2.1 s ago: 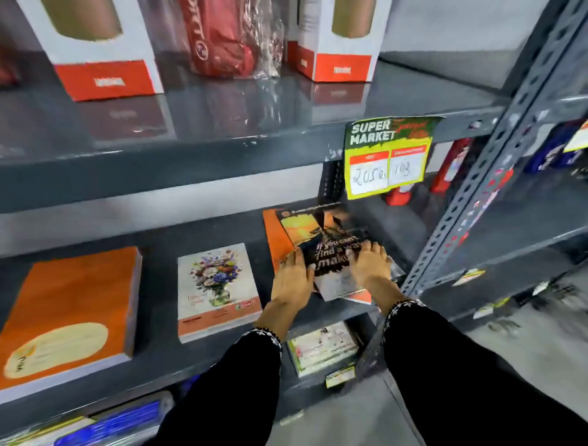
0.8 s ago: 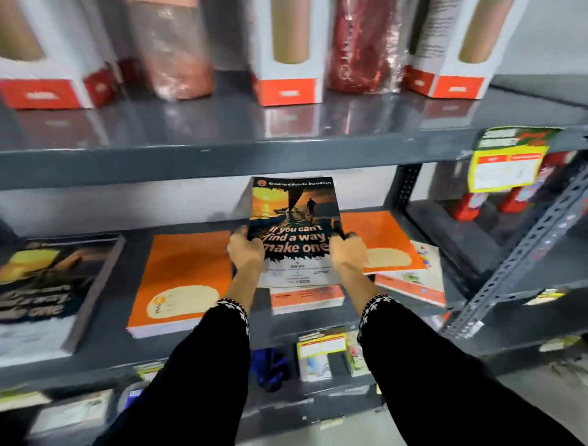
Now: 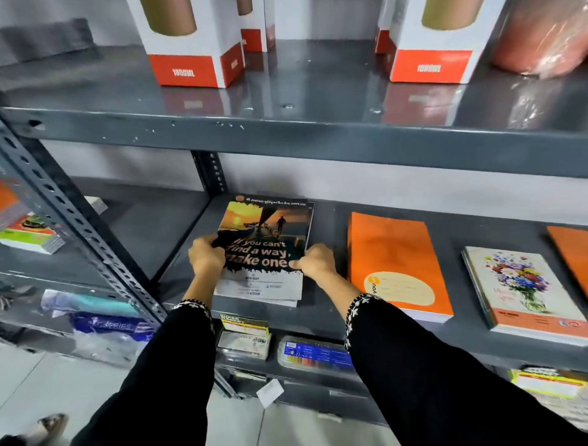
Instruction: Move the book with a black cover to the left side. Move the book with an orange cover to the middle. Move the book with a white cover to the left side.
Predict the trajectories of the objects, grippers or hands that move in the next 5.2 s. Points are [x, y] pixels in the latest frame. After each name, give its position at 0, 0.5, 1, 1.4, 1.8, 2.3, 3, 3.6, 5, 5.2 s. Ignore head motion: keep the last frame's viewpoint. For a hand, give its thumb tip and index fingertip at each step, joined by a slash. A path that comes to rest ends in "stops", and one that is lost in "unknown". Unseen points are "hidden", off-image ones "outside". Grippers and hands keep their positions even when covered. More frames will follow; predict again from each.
black-cover book with slogan: [263, 246] [229, 227] stops
orange-cover notebook: [573, 253] [573, 253] [573, 253] outside outside [517, 240] [389, 260] stops
white notebook with flower cover: outside outside outside outside outside outside outside outside [580, 299] outside
left hand: [210, 253]/[218, 237] [275, 243]/[274, 231] [517, 263]/[516, 254] outside outside [469, 256]/[463, 246] [361, 279]/[348, 265] [582, 295]/[570, 276] [501, 297]/[492, 297] [519, 296]/[498, 278]
right hand: [286, 263]/[301, 264] [352, 232]/[355, 235] outside outside outside [563, 291]/[566, 286] [450, 286]/[462, 290] outside [572, 309]/[565, 306] outside

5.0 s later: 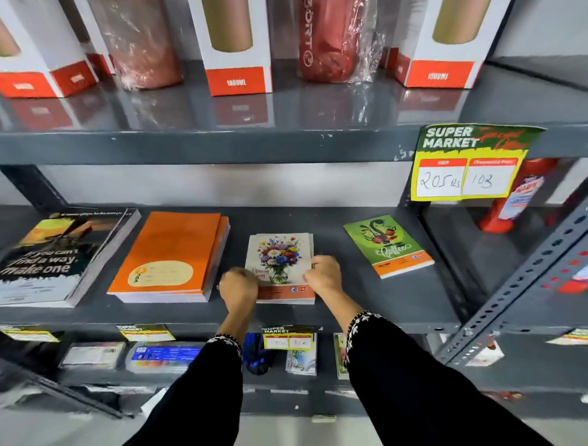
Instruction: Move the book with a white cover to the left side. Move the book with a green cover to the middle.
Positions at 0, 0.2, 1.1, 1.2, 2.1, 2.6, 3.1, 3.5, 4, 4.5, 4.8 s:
green Coffee notebook: [387, 245] [387, 245] [382, 248] [383, 252] [282, 261] stops
left hand: [246, 273]/[249, 274] [263, 270]/[252, 257] [367, 256]/[369, 264] [368, 256]/[364, 264] [238, 275]/[244, 273] [242, 278]/[249, 278] [244, 274]/[254, 271] [241, 281]/[248, 273] [241, 293]/[250, 276] [247, 293]/[248, 279] [246, 293]/[251, 281]
right hand: [308, 276]/[308, 274] [327, 257]/[332, 256] [416, 263]/[425, 262] [417, 269]/[425, 269] [296, 279]/[312, 278] [298, 283]/[305, 284] [300, 284]/[306, 278] [303, 291]/[302, 279] [304, 300]/[304, 282] [306, 294]/[309, 279] [307, 295]/[311, 279]

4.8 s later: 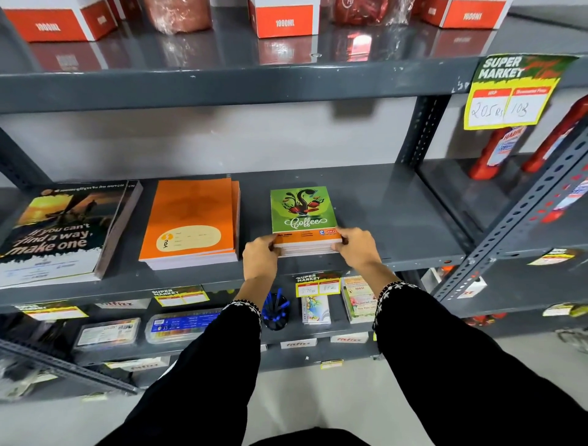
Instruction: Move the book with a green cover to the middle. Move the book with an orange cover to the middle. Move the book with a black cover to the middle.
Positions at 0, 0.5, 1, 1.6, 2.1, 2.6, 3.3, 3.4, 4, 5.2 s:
left hand: [277, 248]/[278, 237] [274, 248]/[277, 244] [277, 246]/[278, 244] [275, 245]/[276, 244] [272, 246]/[274, 245] [237, 239]/[240, 225] [156, 259]/[149, 253] [157, 257]/[152, 250] [151, 255]/[156, 243] [89, 260]/[93, 237]
right hand: [334, 244]/[334, 230] [338, 242]/[335, 233] [333, 244]/[334, 237] [335, 243]/[336, 235] [338, 241]/[336, 234] [300, 241]/[298, 219] [228, 256]/[229, 241] [229, 255]/[232, 241] [229, 251]/[235, 240] [176, 250]/[174, 228]

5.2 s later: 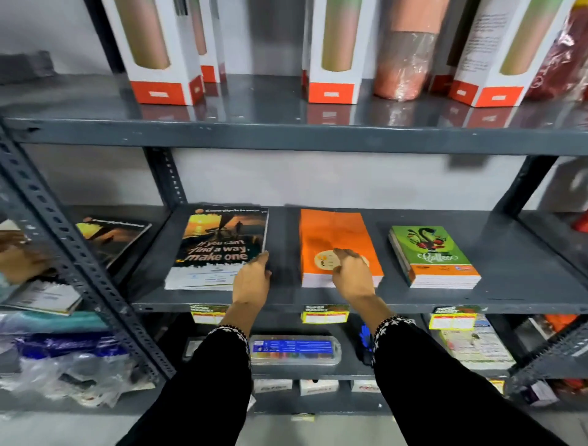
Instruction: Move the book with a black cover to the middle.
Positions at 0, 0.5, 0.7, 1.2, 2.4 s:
left hand: [264, 271]/[265, 251] [167, 290]/[175, 284] [159, 289]/[165, 290] [153, 280]/[172, 281] [157, 282]/[171, 267]
right hand: [342, 270]/[334, 250] [250, 291]/[257, 269] [253, 287]/[258, 272] [252, 279]/[259, 271] [249, 281]/[260, 275]

